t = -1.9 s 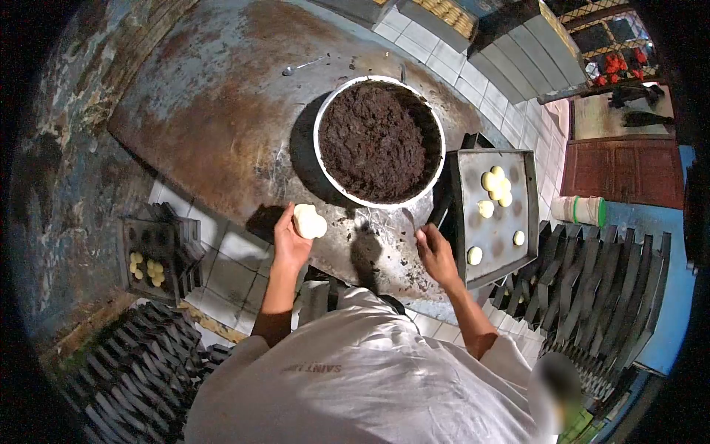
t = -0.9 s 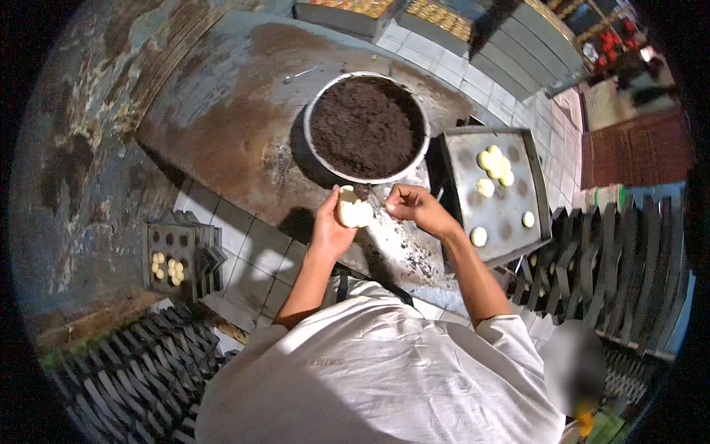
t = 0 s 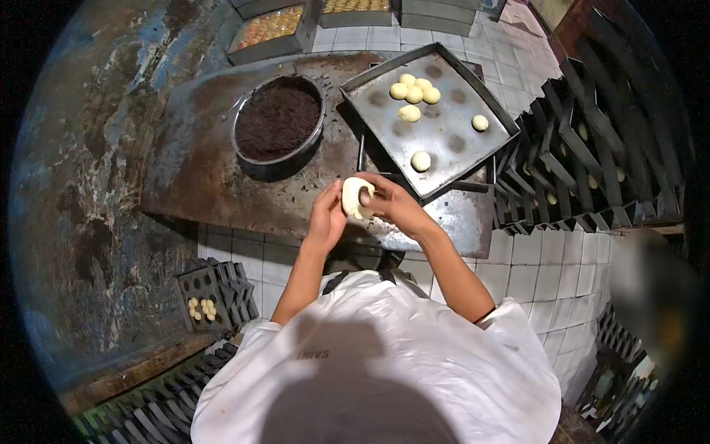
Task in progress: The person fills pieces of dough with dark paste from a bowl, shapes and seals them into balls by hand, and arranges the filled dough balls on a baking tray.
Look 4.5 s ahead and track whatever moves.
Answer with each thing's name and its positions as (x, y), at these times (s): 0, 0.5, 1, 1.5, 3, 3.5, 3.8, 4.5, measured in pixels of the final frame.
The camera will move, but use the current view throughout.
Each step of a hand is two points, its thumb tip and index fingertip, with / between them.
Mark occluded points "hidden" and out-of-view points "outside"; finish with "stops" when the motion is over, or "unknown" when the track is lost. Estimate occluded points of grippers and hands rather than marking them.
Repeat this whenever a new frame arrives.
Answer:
pale dough ball: (356, 198) (316, 183) (280, 199) (249, 204) (345, 201) (456, 139) stops
left hand: (333, 180)/(351, 180) (318, 197)/(309, 174) (258, 204)/(268, 184) (228, 196)/(238, 192) (334, 173)/(350, 181) (331, 198)/(336, 193) (287, 237)/(290, 233) (314, 193)/(317, 189)
right hand: (362, 200)/(357, 181) (322, 198)/(322, 179) (270, 201)/(275, 195) (242, 204)/(243, 196) (338, 188)/(352, 174) (453, 153)/(461, 131) (448, 118)/(453, 109) (403, 105)/(402, 101)

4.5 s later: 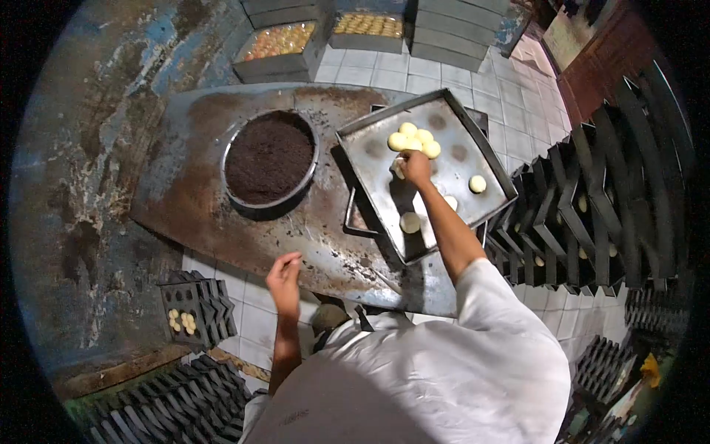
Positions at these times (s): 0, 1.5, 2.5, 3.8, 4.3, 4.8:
metal spoon: (385, 282) (269, 193) (335, 255) (396, 283) stops
pale dough ball: (399, 166) (224, 237) (304, 245) (280, 271) (229, 275) (199, 283)
left hand: (296, 259)/(298, 254) (203, 226)/(220, 225) (288, 228)/(303, 227) (285, 268)/(282, 246) (228, 266)/(238, 251) (203, 261)/(218, 263)
right hand: (400, 161)/(399, 156) (260, 197)/(259, 191) (335, 266)/(340, 271) (297, 281)/(295, 267) (249, 266)/(257, 256) (220, 266)/(227, 260)

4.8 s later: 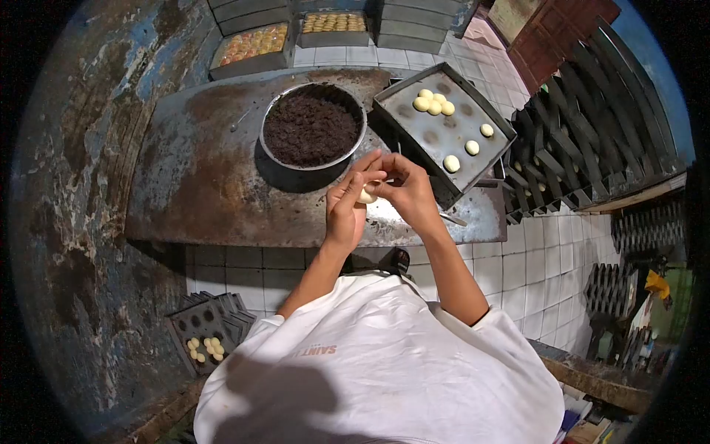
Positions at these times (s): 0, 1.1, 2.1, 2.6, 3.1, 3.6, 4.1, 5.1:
metal spoon: (450, 218) (450, 218) (450, 218) (450, 218) (450, 218) (410, 192) (357, 161) (375, 192)
pale dough ball: (367, 194) (401, 179) (430, 137) stops
pale dough ball: (422, 103) (422, 103) (422, 103) (420, 104) (441, 112) (415, 177) (310, 199) (348, 167)
left hand: (359, 173)/(378, 172) (396, 157)/(402, 161) (354, 246)/(349, 244) (350, 237)/(348, 234) (437, 118)/(426, 112) (401, 164)/(410, 163) (287, 187)/(299, 186) (325, 155)/(337, 149)
right hand: (369, 182)/(373, 176) (411, 178)/(409, 168) (422, 125)/(420, 115) (419, 105)/(419, 98) (450, 101)/(443, 105) (436, 187)/(427, 193) (369, 161)/(366, 155) (378, 192)/(382, 191)

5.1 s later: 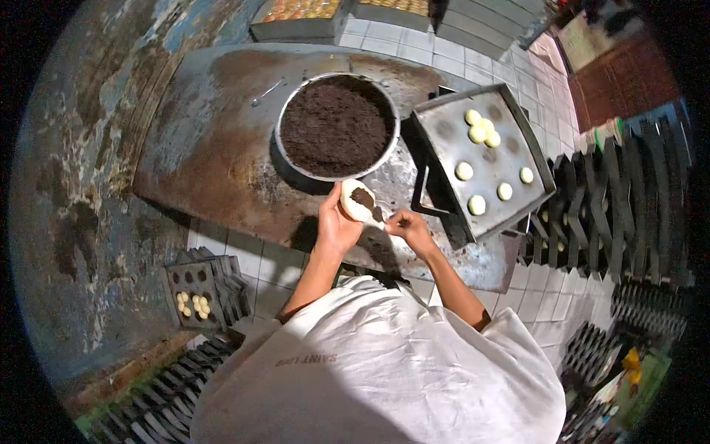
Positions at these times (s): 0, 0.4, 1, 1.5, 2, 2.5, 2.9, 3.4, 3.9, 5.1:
metal spoon: (385, 222) (439, 250) hidden hidden (449, 255) stops
pale dough ball: (357, 201) (423, 226) (439, 238) (402, 233) (362, 221) (354, 212) (366, 215) (397, 206) hidden (447, 135)
left hand: (335, 182)/(350, 179) (407, 208)/(433, 210) (446, 265)/(450, 233) (403, 258)/(418, 219) (353, 233)/(367, 215) (329, 230)/(342, 202) (339, 238)/(355, 224) (401, 194)/(404, 194) (468, 205)/(469, 202) (387, 220)/(388, 216)
right hand: (386, 228)/(391, 227) (451, 251)/(453, 248) (459, 261)/(468, 228) (422, 261)/(428, 241) (370, 259)/(373, 239) (347, 249)/(353, 228) (359, 243)/(365, 235) (411, 225)/(417, 213) (456, 210)/(446, 208) (482, 141)/(485, 131)

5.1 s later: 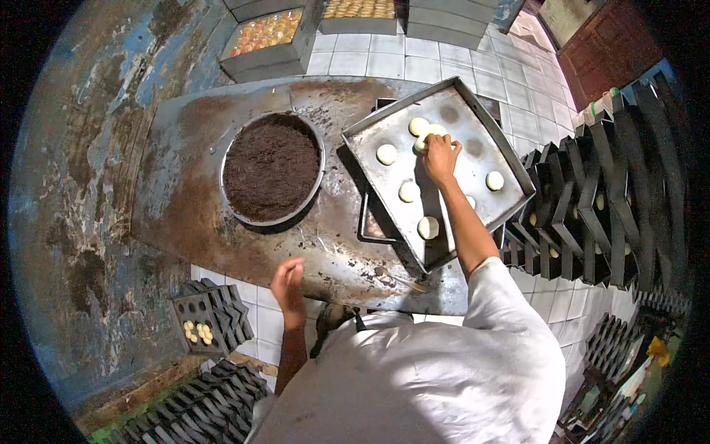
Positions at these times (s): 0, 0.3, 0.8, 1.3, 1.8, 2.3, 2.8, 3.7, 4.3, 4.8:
metal spoon: (408, 284) (408, 284) (382, 270) (349, 253) (323, 248) (295, 243) (384, 284) (408, 288) stops
pale dough ball: (424, 144) (416, 182) (354, 258) (245, 253) (203, 250) (258, 239) (346, 285) (310, 306) (215, 336) (189, 330)
left hand: (297, 267)/(300, 261) (369, 214)/(366, 199) (337, 243)/(352, 241) (236, 252)/(244, 243) (190, 249)/(200, 242) (246, 230)/(257, 223) (325, 262)/(341, 259) (312, 311)/(313, 285) (211, 340)/(222, 305) (185, 322)/(188, 293)
right hand: (428, 153)/(429, 140) (422, 183)/(425, 175) (383, 250)/(368, 253) (352, 270)/(349, 256) (266, 211)/(271, 202) (291, 257)/(296, 254) (389, 293)/(390, 298) (321, 311)/(323, 294) (237, 322)/(239, 304) (217, 318)/(216, 304)

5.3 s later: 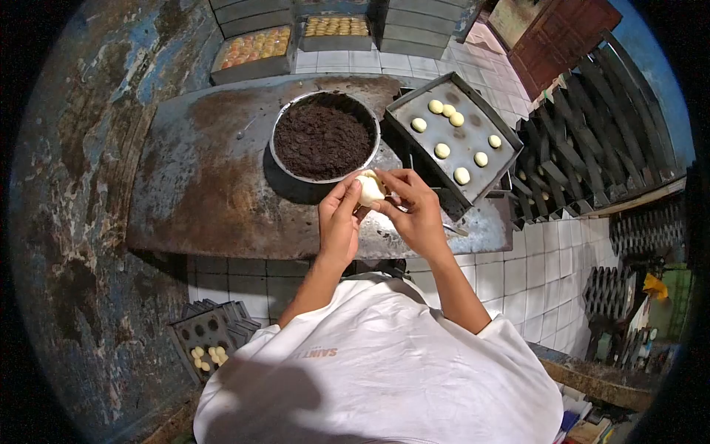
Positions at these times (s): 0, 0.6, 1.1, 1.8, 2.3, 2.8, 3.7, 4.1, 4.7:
metal spoon: (454, 230) (454, 230) (454, 230) (454, 230) (454, 230) hidden hidden (382, 170) (335, 166)
pale dough ball: (369, 189) (410, 176) (467, 171) (473, 116) stops
pale dough ball: (456, 119) (456, 119) (456, 119) (456, 119) (456, 119) (476, 145) (338, 211) (301, 216) (305, 210)
left hand: (357, 183)/(365, 171) (406, 159)/(413, 162) (481, 147)/(485, 162) (396, 206)/(392, 206) (400, 197)/(398, 196) (479, 139)/(469, 130) (321, 190)/(329, 190) (276, 202)/(285, 199) (280, 200)/(287, 195)
right hand: (377, 203)/(379, 182) (420, 178)/(422, 163) (472, 166)/(461, 158) (476, 108)/(477, 103) (462, 121)/(463, 112) (493, 131)/(488, 131) (453, 229)/(450, 219) (396, 175)/(394, 169) (343, 159)/(351, 165)

